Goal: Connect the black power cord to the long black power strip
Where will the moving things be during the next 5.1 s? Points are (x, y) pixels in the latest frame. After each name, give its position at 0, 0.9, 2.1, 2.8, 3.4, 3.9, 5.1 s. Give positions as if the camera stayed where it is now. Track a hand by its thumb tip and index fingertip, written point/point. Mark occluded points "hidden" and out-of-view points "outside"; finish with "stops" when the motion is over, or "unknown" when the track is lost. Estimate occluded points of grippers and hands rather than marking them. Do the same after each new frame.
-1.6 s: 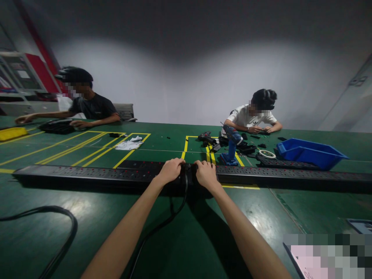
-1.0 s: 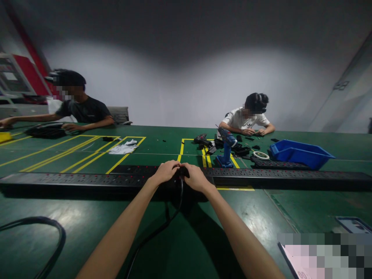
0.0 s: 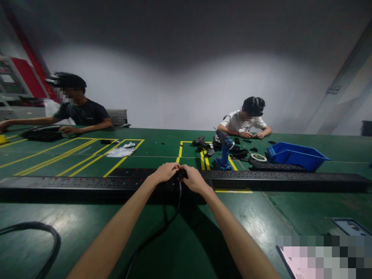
black power cord: (167, 224) (167, 225) (167, 224) (167, 220) (173, 217) (184, 230) (209, 242)
right hand: (184, 178)/(180, 169) (183, 178)/(180, 170) (183, 175)/(178, 168) (185, 170)/(182, 162) (187, 166)/(188, 158) (209, 179)/(196, 176) (221, 164)/(223, 171)

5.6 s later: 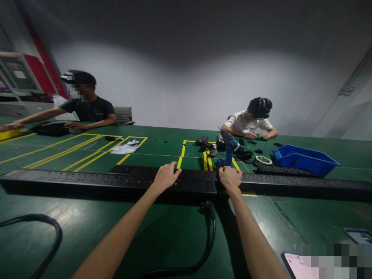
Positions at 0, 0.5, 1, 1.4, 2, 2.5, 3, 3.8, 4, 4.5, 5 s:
black power cord: (210, 245) (210, 245) (210, 245) (210, 245) (174, 225) (160, 219) (163, 222) (163, 223) stops
left hand: (181, 169)/(178, 163) (175, 167)/(174, 168) (178, 168)/(182, 167) (206, 229)/(219, 220) (198, 180)/(202, 175) (184, 168)/(184, 165) (184, 172)/(185, 168) (184, 173)/(184, 168) stops
right hand: (222, 167)/(223, 172) (217, 167)/(218, 171) (217, 167)/(218, 172) (217, 168)/(218, 172) (217, 167)/(218, 172) (218, 168)/(218, 172) (218, 168)/(218, 172) (218, 168)/(218, 172) (217, 168)/(218, 172) (218, 168)/(218, 172) (203, 162)/(202, 171)

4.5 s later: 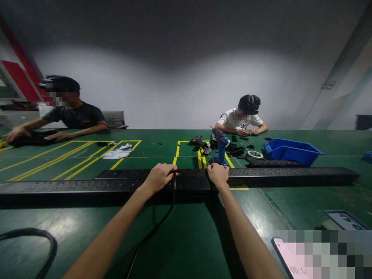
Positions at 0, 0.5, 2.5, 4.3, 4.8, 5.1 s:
black power cord: (159, 224) (162, 223) (167, 218) hidden (173, 222) (171, 223)
left hand: (176, 174)/(177, 169) (176, 175)/(179, 169) (192, 161)/(188, 165) unknown
right hand: (210, 165)/(211, 168) (195, 160)/(194, 169) (173, 173)/(175, 180) unknown

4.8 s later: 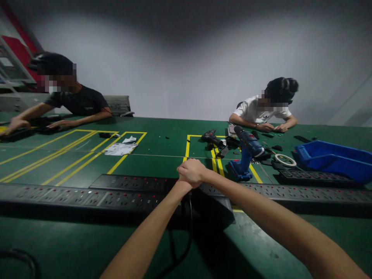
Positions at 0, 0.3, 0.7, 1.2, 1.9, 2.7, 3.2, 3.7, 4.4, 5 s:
black power cord: (183, 255) (180, 256) (175, 259) (174, 264) (173, 262) (171, 266) stops
left hand: (204, 173)/(202, 173) (205, 170)/(203, 168) (190, 179)/(190, 176) (186, 190)/(189, 184) unknown

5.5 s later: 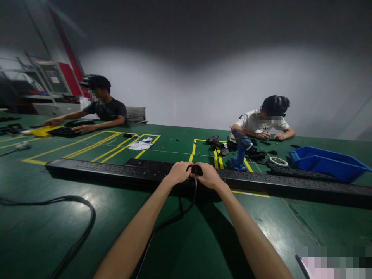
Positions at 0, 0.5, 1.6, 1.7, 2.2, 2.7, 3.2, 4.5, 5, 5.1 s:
right hand: (193, 174)/(194, 167) (196, 172)/(195, 166) (195, 174)/(194, 166) (196, 172)/(194, 166) (197, 166)/(194, 166) (197, 175)/(195, 164) (197, 172)/(194, 165) (197, 170)/(193, 165) (197, 172)/(195, 166) (198, 175)/(195, 166)

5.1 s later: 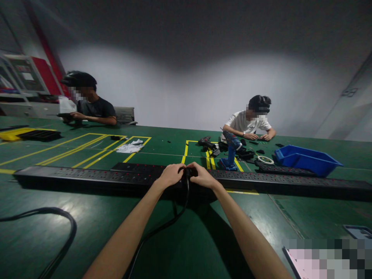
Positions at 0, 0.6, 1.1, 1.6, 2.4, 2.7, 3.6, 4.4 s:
right hand: (191, 176)/(187, 168) (189, 174)/(187, 166) (188, 172)/(186, 167) (188, 174)/(186, 169) (189, 176)/(187, 168) (186, 175)/(186, 170) (190, 177)/(187, 168) (191, 167)/(187, 168)

